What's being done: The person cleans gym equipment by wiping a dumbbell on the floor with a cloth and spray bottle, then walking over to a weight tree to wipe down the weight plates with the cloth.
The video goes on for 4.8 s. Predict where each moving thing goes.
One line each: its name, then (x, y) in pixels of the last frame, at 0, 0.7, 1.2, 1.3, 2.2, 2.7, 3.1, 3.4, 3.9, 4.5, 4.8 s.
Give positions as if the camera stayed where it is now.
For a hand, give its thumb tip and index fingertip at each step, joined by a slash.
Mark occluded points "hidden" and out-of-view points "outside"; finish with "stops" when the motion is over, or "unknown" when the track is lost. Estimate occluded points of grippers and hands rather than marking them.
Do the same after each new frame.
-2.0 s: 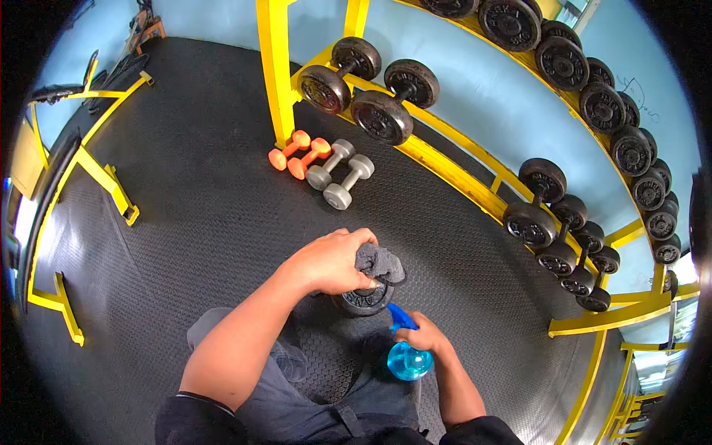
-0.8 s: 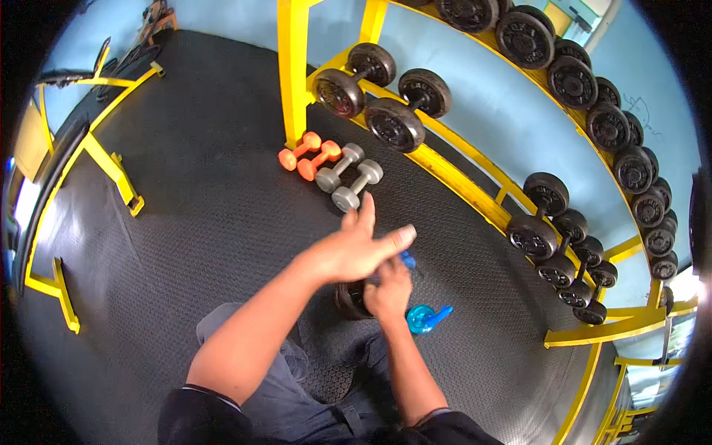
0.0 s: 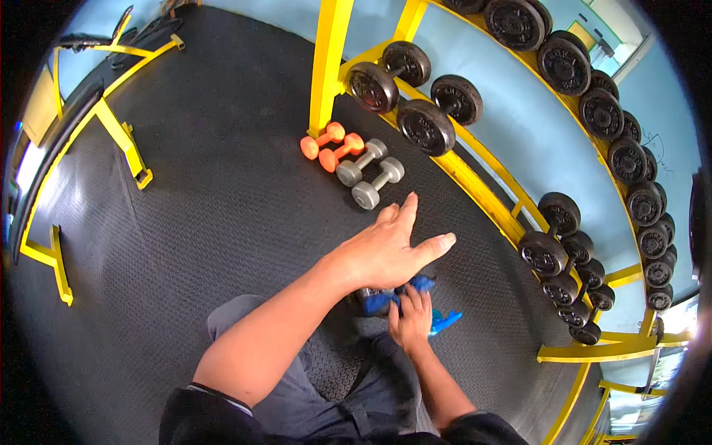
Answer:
blue and gray cloth: (395, 295) (412, 307) (361, 249) (353, 268) (411, 247) (396, 240) (385, 236) (378, 232) (401, 246) (341, 298) (372, 338)
black plate dumbbell: (372, 304) (372, 304) (372, 304) (372, 304) (372, 304) (372, 304) (372, 304) (372, 304) (383, 300) (386, 294) (385, 304)
left hand: (448, 242)/(399, 201) (449, 245)/(402, 203) (454, 250)/(420, 194) (441, 240)/(407, 188) (410, 250)/(405, 233) (427, 266)/(421, 257) (400, 218)/(391, 220) (401, 215)/(397, 206) (398, 256)/(381, 241) (379, 323)/(356, 320) (415, 341)/(385, 352)
right hand: (388, 306)/(396, 293) (407, 312)/(421, 313) (355, 294)/(359, 279) (336, 302)/(336, 285) (413, 257)/(420, 244) (472, 296)/(470, 277) (408, 206)/(407, 197) (408, 206)/(399, 218) (388, 270)/(405, 273) (403, 284)/(417, 278) (413, 273)/(414, 291)

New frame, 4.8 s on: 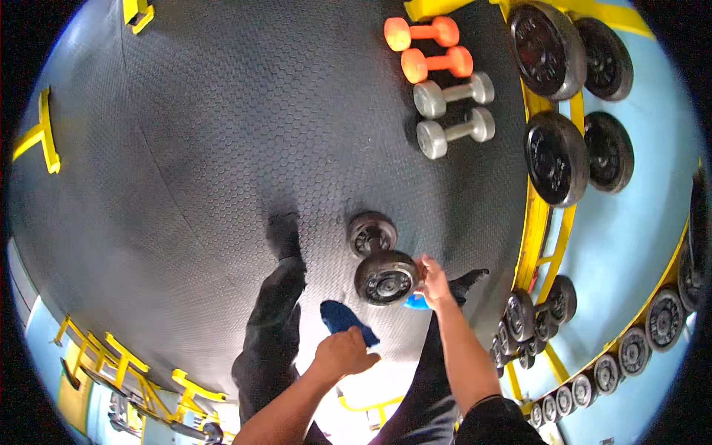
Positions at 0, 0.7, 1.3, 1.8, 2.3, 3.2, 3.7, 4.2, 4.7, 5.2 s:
blue spray bottle: (416, 301) (416, 301) (416, 301) (416, 301) (416, 301) (411, 282) (437, 354) outside outside outside
blue and gray cloth: (346, 322) (311, 267) (341, 286) (441, 310) (431, 303) (370, 330) (367, 335) outside outside outside
black plate dumbbell: (379, 258) (348, 273) (478, 321) (554, 279) (545, 267) (558, 276) (558, 276) hidden hidden hidden
left hand: (374, 356)/(349, 338) (331, 283)/(311, 279) (367, 327)/(349, 335) (443, 328)/(418, 335) (458, 332)/(432, 331) (421, 358)/(398, 353) (434, 365)/(424, 338) outside outside outside
right hand: (422, 253)/(413, 261) (342, 255)/(341, 262) (475, 303)/(477, 313) (552, 266)/(552, 271) (544, 255)/(545, 261) (413, 302)/(418, 284) (440, 364)/(447, 344) outside outside outside

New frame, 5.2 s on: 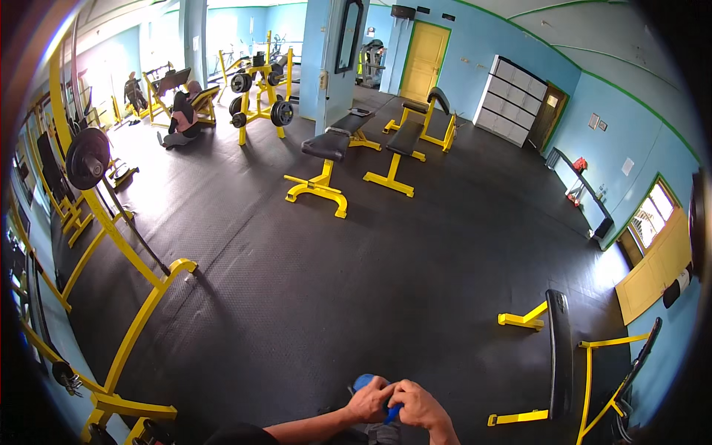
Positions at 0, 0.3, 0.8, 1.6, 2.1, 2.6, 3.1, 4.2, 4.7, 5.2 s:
blue spray bottle: (390, 416) (381, 384) (440, 366) (424, 261) (313, 215) (265, 192) (240, 156) (261, 105) (272, 106) (273, 110)
blue and gray cloth: (364, 385) (336, 379) (435, 338) (411, 230) (351, 195) (285, 134) (275, 115) (283, 95) (290, 99) (286, 113)
left hand: (393, 410)/(400, 386) (395, 387)/(387, 358) (455, 363)/(459, 337) (434, 250)/(440, 226) (324, 205)/(314, 198) (265, 183)/(251, 186) (245, 152)/(239, 150) (266, 104)/(266, 101) (276, 106)/(276, 106) (275, 112)/(276, 112)
right hand: (401, 407)/(391, 403) (406, 366)/(407, 356) (429, 345)/(416, 339) (413, 263)/(406, 262) (339, 193)/(334, 196) (278, 124)/(274, 130) (272, 110)/(268, 114) (287, 94)/(284, 94) (288, 99)/(290, 101) (282, 113)/(283, 114)

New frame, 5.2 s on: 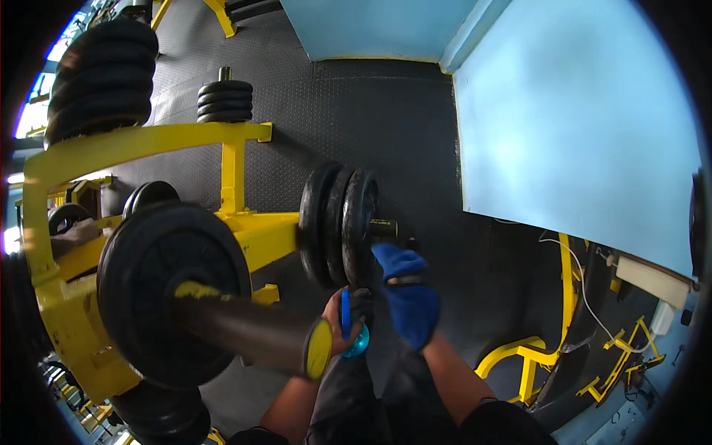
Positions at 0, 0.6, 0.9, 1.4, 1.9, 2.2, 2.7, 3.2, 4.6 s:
blue spray bottle: (353, 332) (348, 308) (353, 336) (346, 297) (348, 303) (347, 305) (337, 313) (326, 346) (344, 311)
blue and gray cloth: (407, 294) (345, 197) (332, 244) (327, 204) (344, 186) (378, 234) (355, 281) (410, 223) (371, 194)
left hand: (362, 322)/(347, 292) (352, 314)/(335, 276) (357, 341)/(349, 312) (354, 301)/(324, 259) (357, 306)/(318, 267) (353, 305)/(310, 269) (333, 312)/(301, 277) (324, 345)/(293, 307) (349, 312)/(346, 285)
right hand: (388, 298)/(386, 288) (320, 198)/(330, 184) (316, 281)/(298, 253) (300, 224)/(308, 183) (351, 190)/(342, 189) (362, 222)/(351, 225) (351, 270)/(333, 263) (396, 245)/(392, 236) (359, 186)/(346, 192)

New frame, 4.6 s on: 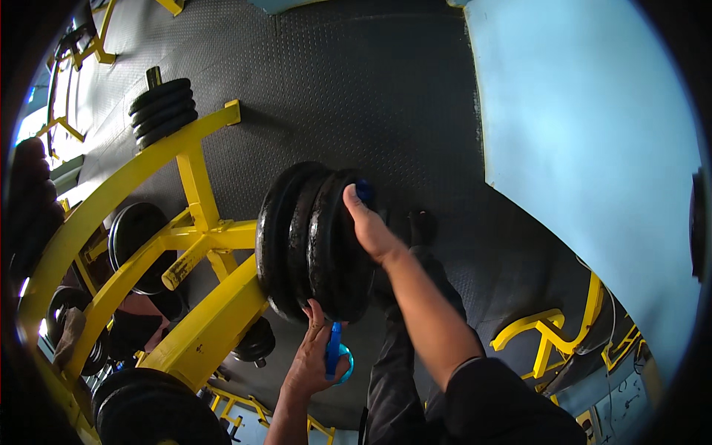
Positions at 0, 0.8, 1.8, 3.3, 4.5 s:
blue spray bottle: (338, 358) (333, 361) (342, 360) (343, 360) (335, 373)
blue and gray cloth: (365, 198) (355, 181) (370, 284) (387, 238) (359, 289)
left hand: (344, 358)/(340, 326) (339, 363)/(335, 328) (347, 356)/(336, 324) (350, 358)/(341, 326) (345, 367)/(301, 320)
right hand: (345, 195)/(333, 193) (351, 209)/(363, 180) (358, 296)/(359, 280) (379, 230)/(371, 237) (360, 304)/(358, 284)

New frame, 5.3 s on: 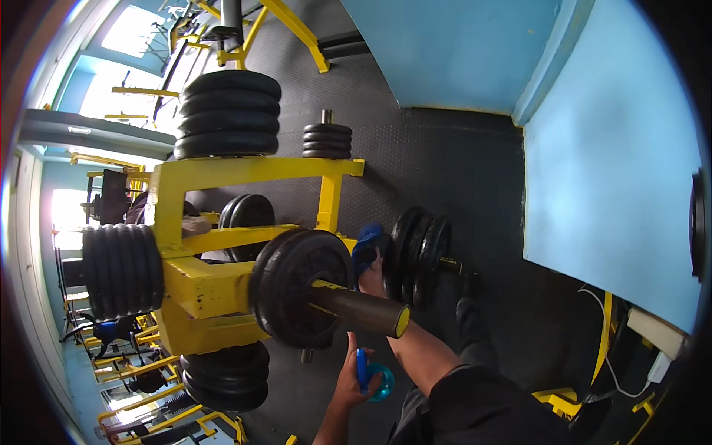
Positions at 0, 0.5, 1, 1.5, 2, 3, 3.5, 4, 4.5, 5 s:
blue spray bottle: (373, 378) (369, 403) (304, 410) (302, 394) (299, 383) (332, 388) (332, 393) (315, 391) (302, 413) (290, 411)
blue and gray cloth: (368, 247) (318, 332) (278, 282) (356, 360) (302, 286) (302, 235) (355, 245) (371, 262) (361, 341) (261, 296)
left hand: (379, 375)/(359, 341) (372, 402)/(355, 369) (314, 410)/(305, 379) (317, 388)/(315, 362) (308, 375)/(291, 344) (347, 383)/(310, 343) (342, 393)/(329, 356) (326, 393)/(322, 360) (310, 411)/(306, 383) (298, 409)/(280, 382)
right hand: (357, 261)/(359, 248) (324, 339)/(330, 315) (284, 292)/(279, 264) (364, 368)/(356, 357) (285, 317)/(283, 291) (336, 269)/(304, 245) (366, 274)/(351, 252) (360, 308)/(345, 290) (360, 316)/(353, 274) (275, 317)/(250, 257)

